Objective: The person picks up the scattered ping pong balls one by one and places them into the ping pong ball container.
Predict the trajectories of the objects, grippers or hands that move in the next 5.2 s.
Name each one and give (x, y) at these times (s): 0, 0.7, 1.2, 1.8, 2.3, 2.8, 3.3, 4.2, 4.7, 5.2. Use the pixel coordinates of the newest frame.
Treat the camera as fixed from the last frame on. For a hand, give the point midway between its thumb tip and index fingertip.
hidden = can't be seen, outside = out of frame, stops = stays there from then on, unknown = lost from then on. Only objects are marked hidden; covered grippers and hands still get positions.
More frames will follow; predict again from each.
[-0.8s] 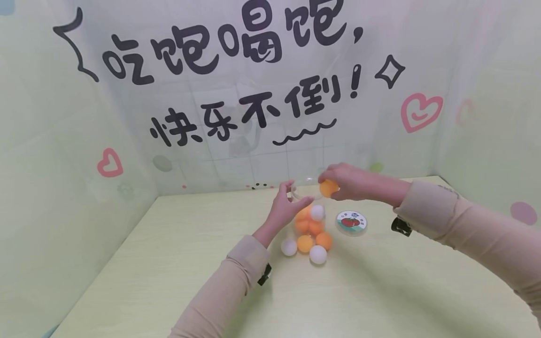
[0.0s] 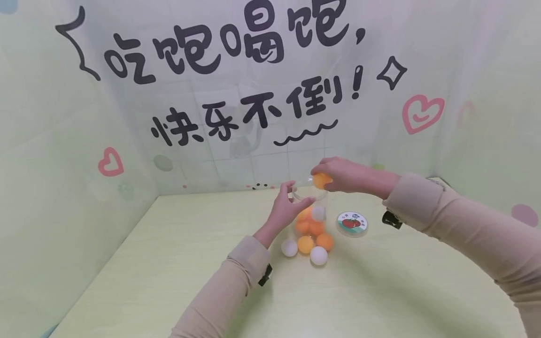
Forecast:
yellow-orange ping pong ball: (322, 179) (310, 211) stops
deep orange ping pong ball: (325, 242) (325, 242) (325, 242) (325, 242) (325, 242) (324, 242) (329, 242) (334, 232) (339, 219) (341, 204)
right hand: (311, 182) (306, 187) (313, 184) (327, 213) (318, 237) (318, 239) (318, 244) (324, 234) (330, 222) (332, 207)

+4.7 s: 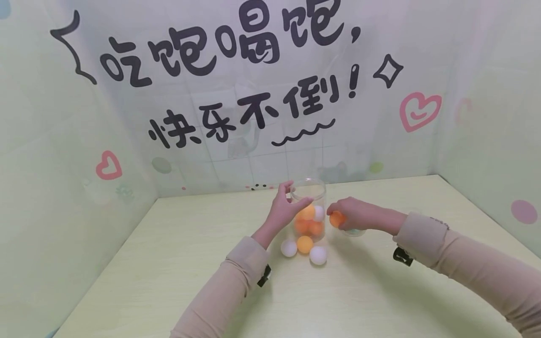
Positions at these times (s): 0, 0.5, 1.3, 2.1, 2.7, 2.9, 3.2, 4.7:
deep orange ping pong ball: (337, 219) (339, 203) (325, 185) (310, 197) stops
white ping pong ball: (289, 248) (289, 248) (289, 248) (289, 248) (289, 248) (289, 248) (289, 248) (278, 238)
left hand: (294, 189) (294, 189) (294, 189) (294, 189) (295, 187) (294, 186) (293, 186) (271, 239)
right hand: (328, 221) (330, 206) (315, 186) (309, 191) (307, 193) (306, 193) (306, 193) (303, 198)

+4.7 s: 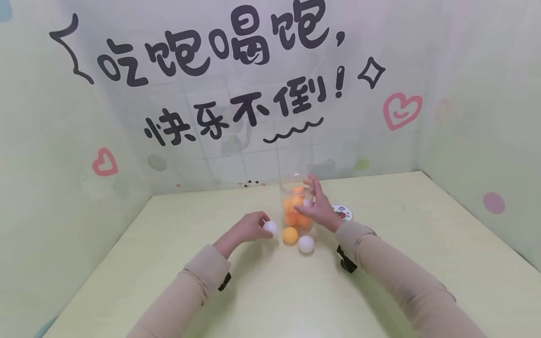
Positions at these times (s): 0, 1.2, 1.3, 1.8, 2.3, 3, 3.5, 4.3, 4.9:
white ping pong ball: (270, 228) (275, 175) (278, 174) (289, 173) (290, 187) stops
yellow-orange ping pong ball: (290, 236) (290, 236) (290, 236) (290, 236) (290, 236) (290, 236) (292, 233) (286, 234) (278, 224)
left hand: (264, 229) (270, 175) (273, 174) (283, 174) (283, 173) (279, 210) (284, 235) (280, 236) (274, 227)

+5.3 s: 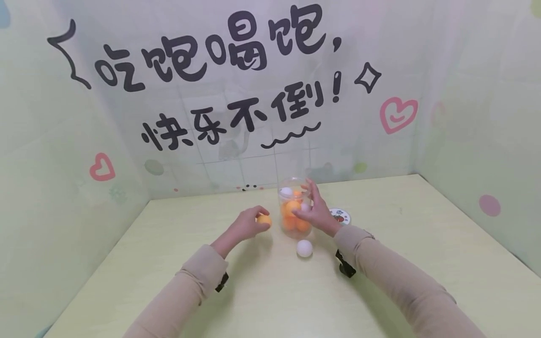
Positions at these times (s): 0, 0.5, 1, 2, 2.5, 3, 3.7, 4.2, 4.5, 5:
yellow-orange ping pong ball: (264, 221) (260, 205) (263, 193) (255, 209) (252, 216) (254, 205) (270, 183) (286, 178) (293, 181) (302, 195)
left hand: (262, 221) (257, 204) (258, 191) (249, 217) (248, 220) (256, 204) (270, 181) (284, 176) (287, 177) (290, 178)

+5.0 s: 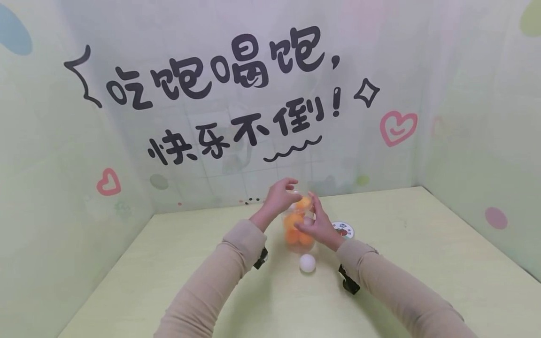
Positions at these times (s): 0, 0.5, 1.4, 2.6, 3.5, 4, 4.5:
white ping pong ball: (308, 263) (308, 263) (308, 263) (308, 263) (310, 260) (314, 237) (315, 216)
left hand: (292, 189) (283, 189) (280, 201) stops

